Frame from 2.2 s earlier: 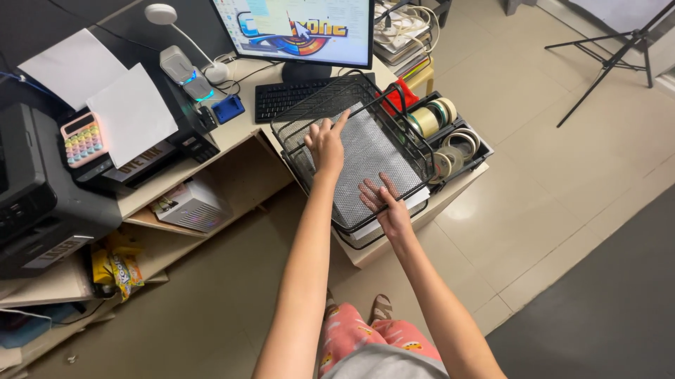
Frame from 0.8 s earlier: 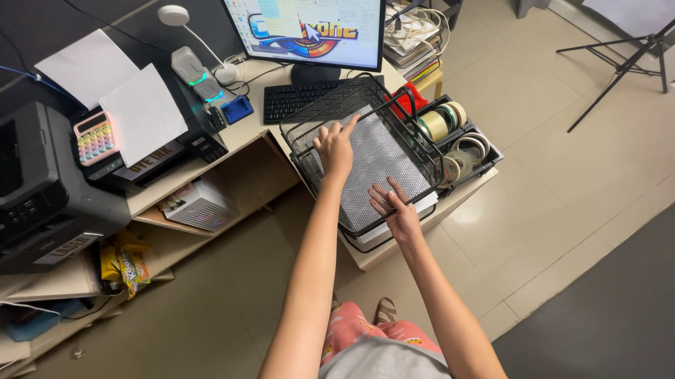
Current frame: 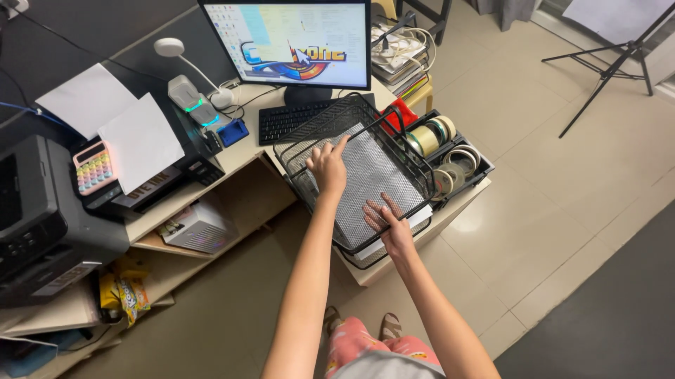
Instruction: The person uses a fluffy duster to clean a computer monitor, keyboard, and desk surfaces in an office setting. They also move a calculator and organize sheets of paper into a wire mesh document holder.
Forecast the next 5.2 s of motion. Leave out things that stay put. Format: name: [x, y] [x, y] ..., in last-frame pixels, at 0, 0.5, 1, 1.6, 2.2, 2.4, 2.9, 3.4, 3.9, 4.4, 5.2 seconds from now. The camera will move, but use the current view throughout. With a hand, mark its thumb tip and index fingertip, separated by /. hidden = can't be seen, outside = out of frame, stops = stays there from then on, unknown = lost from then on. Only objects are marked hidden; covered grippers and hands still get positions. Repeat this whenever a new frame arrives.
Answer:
black wire mesh tray: [355, 174] [353, 172] [354, 174] [348, 173] [344, 174] [344, 175] [346, 174] [346, 174] [364, 167] [382, 164] [382, 166]
left hand: [335, 154]/[347, 135] [333, 154]/[346, 135] [335, 153]/[347, 136] [296, 176]/[277, 165] [284, 169]/[284, 167] [284, 169]/[284, 168] [285, 168]/[285, 168] [285, 168]/[284, 167] [320, 150]/[314, 144] [437, 119]/[423, 95] [430, 121]/[419, 98]
right hand: [385, 207]/[382, 194] [385, 207]/[381, 194] [387, 208]/[382, 195] [316, 227]/[309, 197] [326, 230]/[321, 210] [327, 231]/[321, 210] [327, 229]/[322, 209] [326, 229]/[321, 208] [410, 181]/[420, 165] [444, 162]/[446, 172] [443, 164]/[444, 172]

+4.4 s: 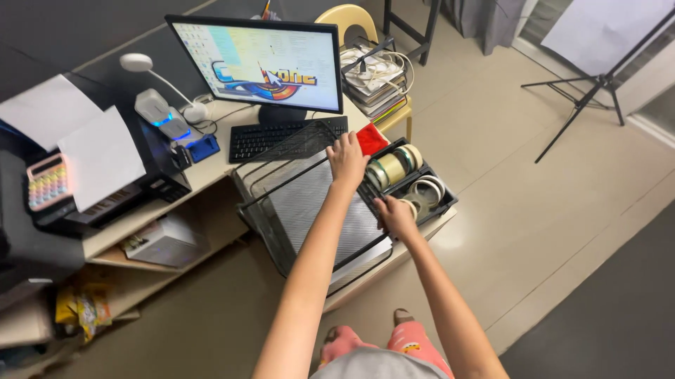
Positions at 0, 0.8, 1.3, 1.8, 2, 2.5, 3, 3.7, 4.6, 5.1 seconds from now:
black wire mesh tray: [314, 200] [313, 202] [314, 200] [315, 203] [317, 199] [298, 198] [295, 203] [296, 210] [303, 200] [303, 194]
left hand: [371, 154]/[354, 131] [365, 156]/[352, 133] [367, 156]/[353, 134] [366, 157]/[352, 132] [365, 157]/[348, 131] [229, 195]/[211, 190] [222, 197]/[229, 201] [219, 197]/[227, 200] [322, 171]/[312, 153] [349, 149]/[338, 121]
right hand: [377, 198]/[381, 208] [374, 201]/[377, 209] [377, 200]/[381, 210] [376, 205]/[377, 210] [379, 231]/[375, 232] [290, 264]/[277, 265] [289, 269]/[279, 264] [292, 280]/[282, 273] [367, 190]/[365, 194] [365, 193]/[360, 199]

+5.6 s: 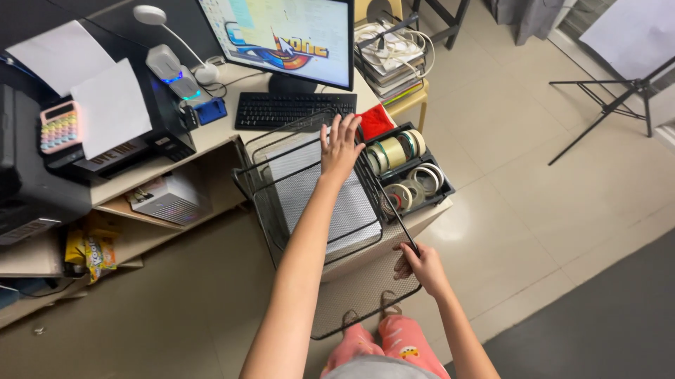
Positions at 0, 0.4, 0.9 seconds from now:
black wire mesh tray: [335, 240] [357, 279] [325, 239]
left hand: [364, 146]/[357, 117] [350, 157]/[345, 131] [211, 264]/[210, 244]
right hand: [403, 246]/[396, 250] [434, 282]/[424, 283] [401, 268]/[389, 267]

